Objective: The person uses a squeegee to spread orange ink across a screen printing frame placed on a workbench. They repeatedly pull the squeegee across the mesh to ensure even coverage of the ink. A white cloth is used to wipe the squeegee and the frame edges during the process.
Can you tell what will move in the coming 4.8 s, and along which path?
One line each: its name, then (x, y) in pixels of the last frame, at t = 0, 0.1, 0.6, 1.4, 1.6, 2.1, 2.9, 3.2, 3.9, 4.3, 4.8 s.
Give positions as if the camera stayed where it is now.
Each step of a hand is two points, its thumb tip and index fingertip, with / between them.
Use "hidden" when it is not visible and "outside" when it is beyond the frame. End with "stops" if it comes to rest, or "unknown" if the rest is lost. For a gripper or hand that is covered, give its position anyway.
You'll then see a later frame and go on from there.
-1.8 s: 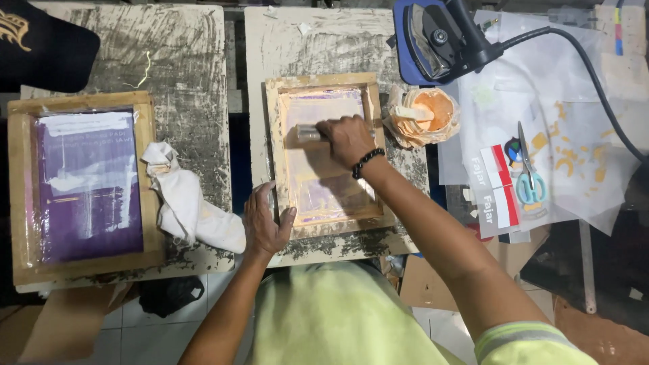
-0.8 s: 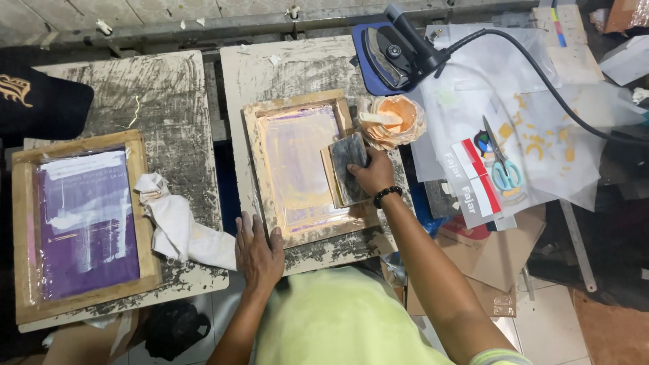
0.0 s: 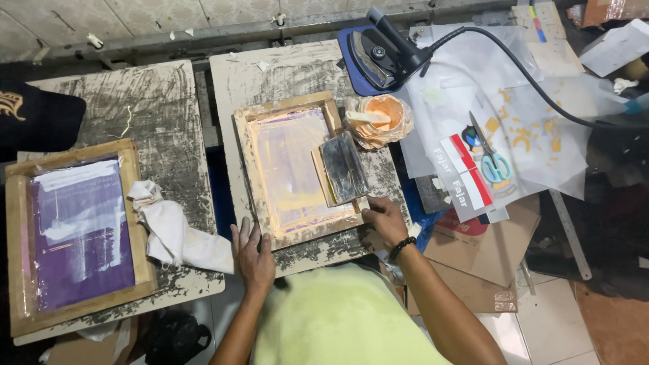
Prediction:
left hand: (265, 234)/(257, 222) (265, 235)/(257, 223) (246, 218)/(243, 209) (226, 231)/(229, 215) (288, 251)/(281, 242) (328, 250)/(304, 240) (323, 241)/(298, 232) (331, 245)/(314, 229) (301, 243)/(285, 229) (317, 235)/(289, 232) (341, 229)/(307, 219)
right hand: (365, 213)/(365, 200) (363, 214)/(364, 202) (362, 196)/(367, 187) (364, 192)/(367, 185) (364, 191)/(366, 184) (363, 191)/(366, 184) (365, 190)/(366, 182) (365, 189)/(366, 181) (369, 181)/(371, 174) stops

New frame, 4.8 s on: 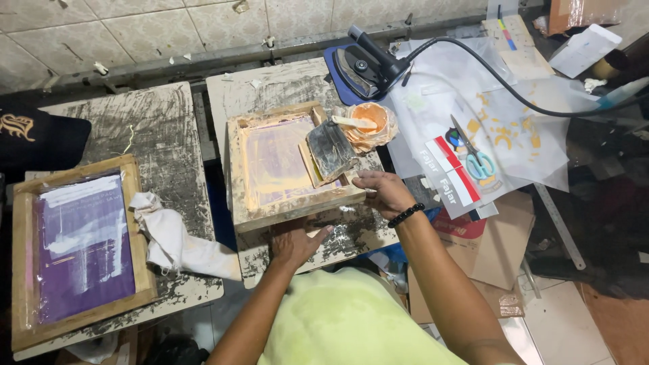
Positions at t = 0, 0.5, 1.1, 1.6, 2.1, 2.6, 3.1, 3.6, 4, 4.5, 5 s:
left hand: (335, 227)/(302, 222) (285, 247)/(273, 239) (311, 243)/(298, 230) (282, 260)/(294, 245) (270, 171)/(275, 154) (283, 160)/(291, 146) (275, 155)/(284, 156) (290, 261)/(272, 249) (306, 251)/(278, 261) (328, 240)/(302, 242) (316, 277)/(314, 248)
right hand: (355, 182)/(358, 175) (356, 179)/(360, 174) (358, 180)/(360, 173) (358, 181)/(358, 174) (357, 195)/(356, 186) (357, 199)/(357, 192) (356, 201)/(358, 193) (352, 194)/(356, 187) stops

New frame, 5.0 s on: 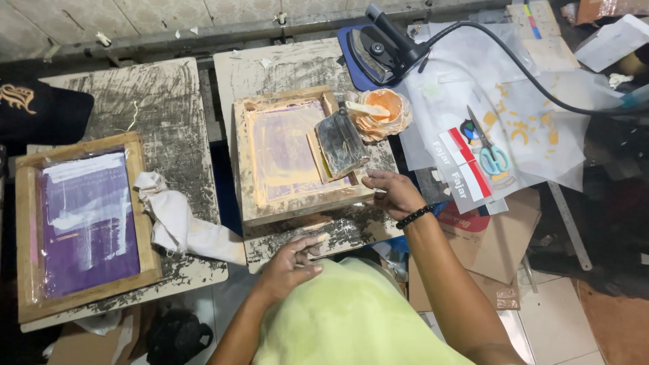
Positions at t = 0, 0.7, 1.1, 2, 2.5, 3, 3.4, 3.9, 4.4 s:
left hand: (322, 268)/(320, 238) (293, 135)/(301, 121) (281, 134)/(292, 124) (304, 220)/(271, 210) (310, 225)/(283, 222) (326, 225)/(302, 231) (307, 241)/(296, 223) (314, 214)/(289, 214) (321, 228)/(301, 211)
right hand: (365, 182)/(365, 173) (364, 184)/(366, 178) (364, 182)/(366, 176) (368, 182)/(369, 175) (366, 181)/(367, 176) (367, 182)/(369, 176) (366, 177)/(369, 171) (365, 174)/(366, 168) (364, 165)/(366, 160)

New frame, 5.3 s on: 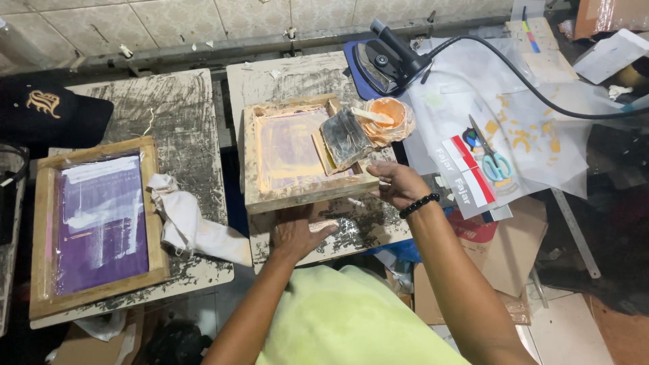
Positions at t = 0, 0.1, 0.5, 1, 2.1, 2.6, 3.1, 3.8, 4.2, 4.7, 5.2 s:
metal-handled squeegee: (343, 140) (343, 140) (343, 140) (343, 140) (343, 140) (343, 140) (337, 154) (336, 159) stops
wooden screen frame with orange ink: (304, 151) (304, 151) (305, 151) (305, 151) (304, 167) stops
left hand: (334, 228)/(308, 208) (332, 227)/(311, 209) (319, 235)/(299, 237) (336, 230)/(318, 222) (288, 193)/(275, 174) (297, 159)/(296, 140) (286, 164)/(283, 156) (243, 166)/(262, 154) (261, 153)/(274, 142) (301, 149)/(281, 136) (308, 139)/(285, 126)
right hand: (369, 166)/(371, 164) (369, 165)/(370, 163) (371, 167)/(373, 164) (370, 168)/(371, 164) (364, 207)/(366, 197) (379, 192)/(379, 185) (353, 173)/(369, 169) (354, 167)/(362, 156) (363, 174)/(364, 163) (372, 178)/(375, 170) (386, 172)/(387, 162)

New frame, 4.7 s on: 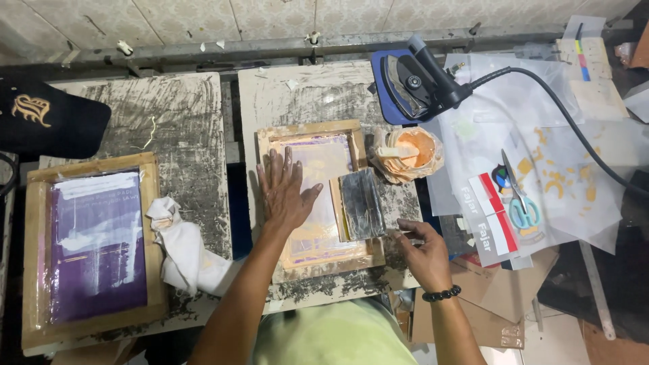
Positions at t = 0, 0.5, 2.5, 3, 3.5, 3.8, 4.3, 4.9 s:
metal-handled squeegee: (358, 205) (358, 205) (358, 205) (358, 205) (356, 204) (344, 180) (315, 165) (314, 159)
left hand: (321, 186)/(298, 165) (328, 173)/(303, 151) (299, 240)/(306, 215) (267, 226)/(257, 203) (286, 231)/(276, 207) (284, 232)/(273, 208) (287, 233)/(272, 209) (290, 233)/(275, 209)
right hand: (397, 232)/(401, 220) (413, 228)/(415, 215) unknown

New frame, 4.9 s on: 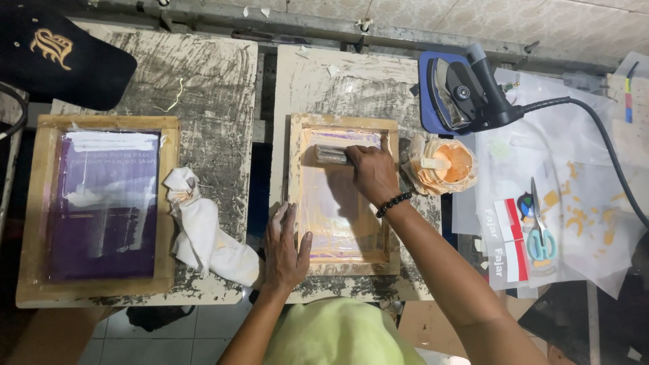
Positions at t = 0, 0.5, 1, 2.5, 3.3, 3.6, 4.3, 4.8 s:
metal-handled squeegee: (343, 155) (357, 181) (344, 193) (339, 228) (341, 172) (346, 155) (341, 191) (341, 155)
left hand: (308, 230)/(296, 202) (308, 230)/(296, 203) (306, 231)/(293, 204) (295, 233)/(281, 204) (304, 232)/(287, 201) stops
right hand: (358, 161)/(350, 160) (368, 201)/(366, 191) (360, 200)/(355, 199) (349, 236)/(346, 224) (350, 185)/(345, 167) (363, 168)/(356, 150) (350, 193)/(343, 189) (358, 159)/(352, 160)

